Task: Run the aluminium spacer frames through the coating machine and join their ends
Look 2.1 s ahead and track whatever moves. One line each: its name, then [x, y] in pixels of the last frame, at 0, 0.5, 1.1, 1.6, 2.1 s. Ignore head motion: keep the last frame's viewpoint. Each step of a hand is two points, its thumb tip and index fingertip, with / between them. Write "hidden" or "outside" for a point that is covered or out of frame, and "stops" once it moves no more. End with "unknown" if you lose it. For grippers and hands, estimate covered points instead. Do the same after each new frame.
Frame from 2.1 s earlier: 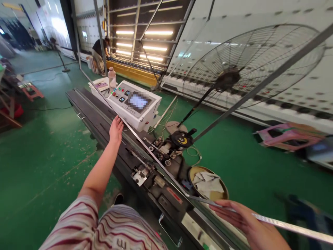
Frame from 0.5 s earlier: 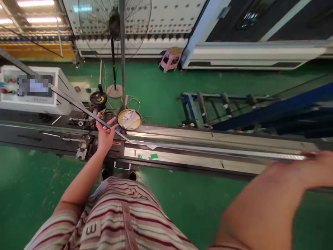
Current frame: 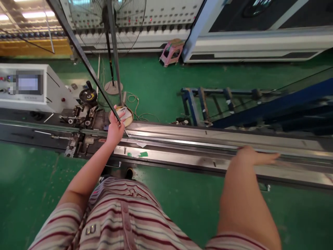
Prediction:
aluminium spacer frame: [172, 142] [138, 136] [93, 132] [110, 133] [125, 134]
left hand: [124, 123]/[113, 108] [88, 120]/[78, 107] [38, 117]/[34, 106] unknown
right hand: [248, 143]/[280, 144] [182, 140]/[189, 141] [140, 135]/[145, 138] unknown

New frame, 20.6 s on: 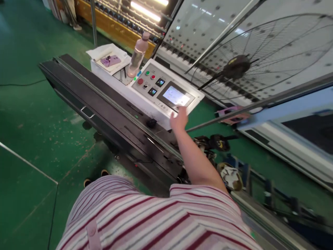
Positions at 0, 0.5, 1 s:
right hand: [171, 115]/[172, 109] [148, 120]/[152, 121] [75, 136]/[74, 135]

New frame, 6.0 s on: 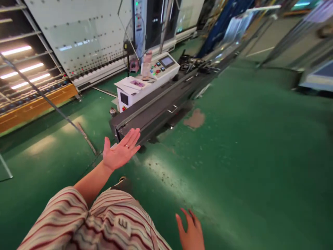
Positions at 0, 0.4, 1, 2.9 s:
left hand: [106, 135]/[134, 131] [201, 111]/[216, 113] [264, 83]/[258, 88] unknown
right hand: [177, 215]/[180, 209] [218, 178]/[216, 177] [296, 132]/[291, 135] unknown

